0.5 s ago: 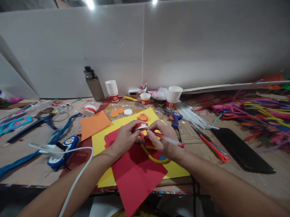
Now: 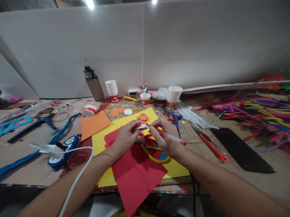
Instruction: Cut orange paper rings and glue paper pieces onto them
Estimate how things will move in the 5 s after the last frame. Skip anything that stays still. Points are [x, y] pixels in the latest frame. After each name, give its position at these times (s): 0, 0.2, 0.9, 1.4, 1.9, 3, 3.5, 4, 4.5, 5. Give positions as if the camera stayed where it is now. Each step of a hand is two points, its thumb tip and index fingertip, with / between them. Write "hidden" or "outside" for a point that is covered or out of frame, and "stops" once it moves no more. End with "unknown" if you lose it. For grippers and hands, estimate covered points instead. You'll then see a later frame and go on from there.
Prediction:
white plastic bottle cap: [142, 127] [142, 127] [142, 125] [141, 127] [146, 131] [138, 122] [128, 116] [124, 114] [125, 112] [125, 111]
red and clear pen: [170, 136] [170, 136] [171, 136] [166, 137] [167, 138] [156, 132] [144, 123] stops
yellow-handled scissors: [150, 151] [150, 151] [150, 151] [150, 151] [150, 151] [150, 151] [150, 151] [146, 151] [155, 126] [152, 135]
left hand: [141, 129]/[145, 124] [142, 129]/[145, 124] [141, 128]/[143, 123] [144, 127]/[143, 123] [140, 123]/[143, 121] [137, 120]/[133, 122] [128, 117]/[125, 114] [123, 111]/[120, 112] [125, 112]/[121, 110] [125, 113]/[121, 112]
right hand: [151, 127]/[152, 128] [150, 127]/[152, 129] [150, 129]/[152, 133] [150, 127]/[149, 125] [154, 127]/[150, 126] [154, 127]/[150, 123] [154, 127]/[151, 125] [157, 151]/[147, 139] [149, 137]/[145, 114] [144, 136]/[144, 139]

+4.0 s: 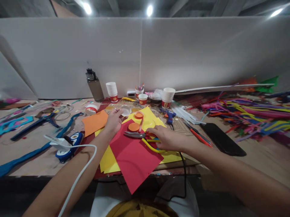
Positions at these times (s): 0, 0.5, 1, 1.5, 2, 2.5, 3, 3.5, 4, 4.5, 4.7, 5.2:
yellow-handled scissors: [146, 140] [153, 115] [151, 125] [150, 126] [151, 126] [151, 125] [150, 125] [151, 125] [152, 123] stops
right hand: [154, 143]/[146, 133] [148, 127]/[145, 109] [143, 129]/[144, 131] [142, 130]/[143, 134] [143, 130]/[144, 132] [143, 129]/[144, 132] [143, 129]/[144, 133] [143, 128]/[144, 132] [147, 124]/[147, 126] [154, 125]/[155, 123] stops

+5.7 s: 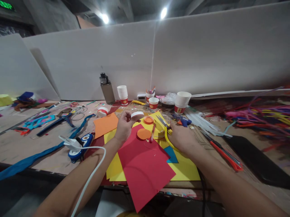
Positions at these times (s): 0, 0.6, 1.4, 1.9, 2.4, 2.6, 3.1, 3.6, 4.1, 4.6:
yellow-handled scissors: [166, 132] [167, 132] [168, 128] [165, 131] [164, 134] [162, 136] [161, 138] stops
left hand: [138, 117]/[131, 116] [138, 118]/[132, 118] [138, 118]/[132, 117] [134, 115]/[131, 114] [132, 113]/[130, 114] [135, 115]/[130, 114] [137, 116]/[131, 117] stops
right hand: [168, 131]/[171, 128] [170, 133]/[171, 131] [167, 128]/[167, 126] [157, 134]/[157, 134] [156, 137]/[155, 138] [155, 138]/[155, 139] [154, 140]/[154, 142] stops

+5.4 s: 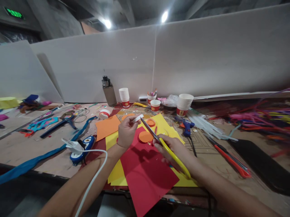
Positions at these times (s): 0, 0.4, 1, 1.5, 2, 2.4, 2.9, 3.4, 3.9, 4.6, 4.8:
white plastic bottle cap: [139, 118] [140, 117] [141, 117] [141, 117] [141, 119] [138, 122] [138, 122] [138, 122] [139, 125] stops
yellow-handled scissors: [163, 143] [162, 144] [162, 143] [162, 143] [162, 144] [166, 138] [165, 138] stops
left hand: [139, 121]/[138, 117] [141, 120]/[140, 115] [141, 121]/[141, 115] [141, 121]/[142, 115] [141, 121]/[141, 118] [139, 118]/[138, 117] [139, 118]/[139, 119] [139, 118]/[138, 121] [142, 120]/[141, 123] stops
right hand: [155, 144]/[155, 147] [154, 144]/[155, 147] [154, 143]/[154, 146] [154, 143]/[154, 146] [153, 145]/[155, 148] [160, 138]/[159, 136] [164, 139]/[162, 134] [166, 139]/[160, 133] [170, 140]/[162, 133] [169, 140]/[161, 132] [168, 140]/[161, 133]

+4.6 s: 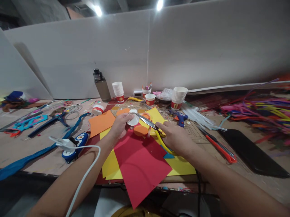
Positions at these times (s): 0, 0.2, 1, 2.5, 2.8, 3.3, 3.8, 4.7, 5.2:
white plastic bottle cap: [133, 119] [134, 120] [134, 120] [149, 131] [148, 133] [143, 121] [147, 128] [131, 112] [134, 113]
yellow-handled scissors: [157, 132] [158, 132] [158, 131] [162, 125] [157, 127] [160, 122] [159, 125] [156, 136] [157, 136]
left hand: [137, 115]/[135, 118] [136, 116]/[135, 119] [137, 117]/[135, 120] [150, 131]/[148, 129] [151, 136]/[151, 130] [144, 121]/[140, 115] [150, 129]/[145, 126] [133, 113]/[133, 109] [133, 117]/[135, 110]
right hand: [164, 132]/[155, 125] [162, 132]/[156, 127] [161, 133]/[157, 127] [152, 129]/[155, 117] [150, 130]/[152, 120] [151, 129]/[154, 118] [150, 129]/[153, 117] [147, 140]/[148, 140] [149, 138]/[150, 141]

